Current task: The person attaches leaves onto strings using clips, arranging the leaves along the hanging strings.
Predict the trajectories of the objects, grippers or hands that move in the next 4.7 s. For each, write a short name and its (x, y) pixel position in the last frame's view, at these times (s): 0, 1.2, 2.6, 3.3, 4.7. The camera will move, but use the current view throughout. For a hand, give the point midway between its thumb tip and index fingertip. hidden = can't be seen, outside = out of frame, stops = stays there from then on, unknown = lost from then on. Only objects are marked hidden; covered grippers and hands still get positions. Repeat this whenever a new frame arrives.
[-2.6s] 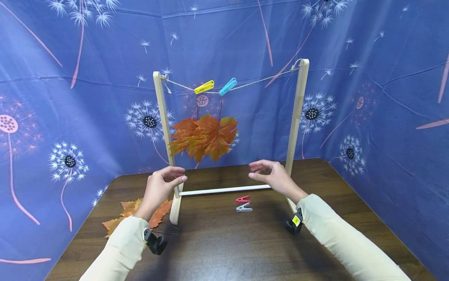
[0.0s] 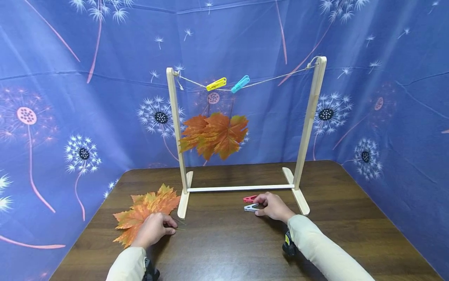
orange maple leaf: (135, 222) (138, 218) (188, 214) (211, 206) (235, 180)
gray clothespin: (251, 208) (257, 201) (260, 175) (262, 162) (268, 127)
left hand: (179, 233) (183, 217) (208, 181) (223, 168) (244, 141)
right hand: (259, 212) (264, 204) (266, 174) (268, 160) (276, 125)

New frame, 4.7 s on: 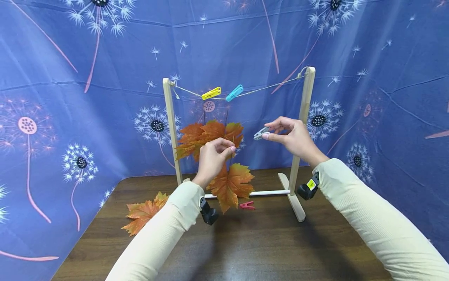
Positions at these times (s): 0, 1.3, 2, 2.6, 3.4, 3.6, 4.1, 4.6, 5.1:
orange maple leaf: (230, 185) (249, 154) (257, 142) (260, 140) (258, 138) (259, 138) (259, 138) (253, 135) (251, 138)
gray clothespin: (262, 133) (267, 92) (263, 85) (261, 88) stops
left hand: (239, 147) (257, 113) (259, 101) (261, 98) (261, 100) (261, 100) (262, 101) (260, 102) (254, 110)
right hand: (269, 132) (276, 87) (272, 77) (270, 81) (271, 84) (271, 84) (271, 83) (277, 81) (278, 98)

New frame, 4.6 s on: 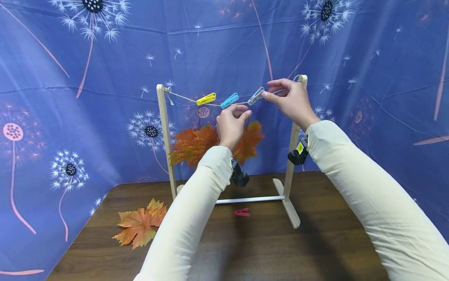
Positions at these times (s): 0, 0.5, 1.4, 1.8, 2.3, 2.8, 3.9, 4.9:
orange maple leaf: (141, 224) (141, 224) (141, 224) (141, 224) (141, 224) (141, 224) (141, 224) (146, 211)
left hand: (254, 108) (248, 116) (224, 143) (210, 159) (195, 183) (181, 202) (169, 233) (165, 238)
right hand: (270, 87) (271, 104) (265, 135) (260, 150) (257, 169) (256, 185) (252, 210) (250, 215)

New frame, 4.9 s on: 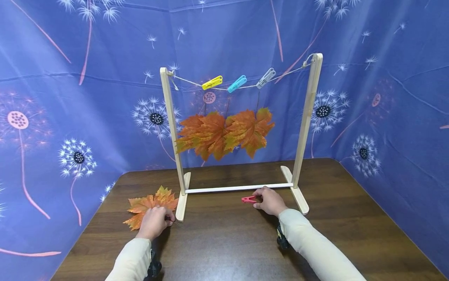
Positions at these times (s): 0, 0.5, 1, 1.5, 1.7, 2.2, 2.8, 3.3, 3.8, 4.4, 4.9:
orange maple leaf: (149, 206) (150, 205) (149, 220) (170, 223) (176, 221) (194, 213) (214, 199) (232, 185) (248, 174) (259, 157) (270, 147)
red clothespin: (249, 200) (250, 198) (253, 191) (253, 181) (251, 179) (253, 171) (259, 155) (269, 140) (279, 124) (289, 100) (296, 85)
left hand: (173, 225) (172, 224) (179, 209) (192, 196) (196, 191) (208, 180) (225, 163) (240, 149) (253, 137) (266, 122) (276, 108)
right hand: (258, 204) (258, 203) (257, 193) (258, 182) (257, 178) (258, 169) (265, 153) (275, 136) (287, 118) (298, 94) (307, 78)

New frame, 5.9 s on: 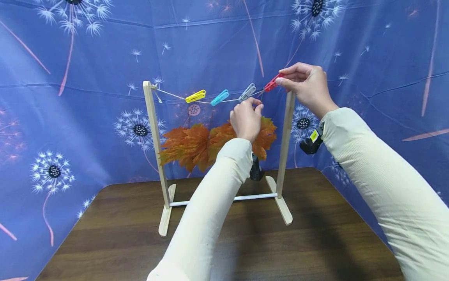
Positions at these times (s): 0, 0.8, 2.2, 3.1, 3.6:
left hand: (267, 102) (267, 100) (267, 102) (245, 115) (227, 128)
right hand: (282, 75) (280, 76) (278, 77) (280, 86) (273, 112)

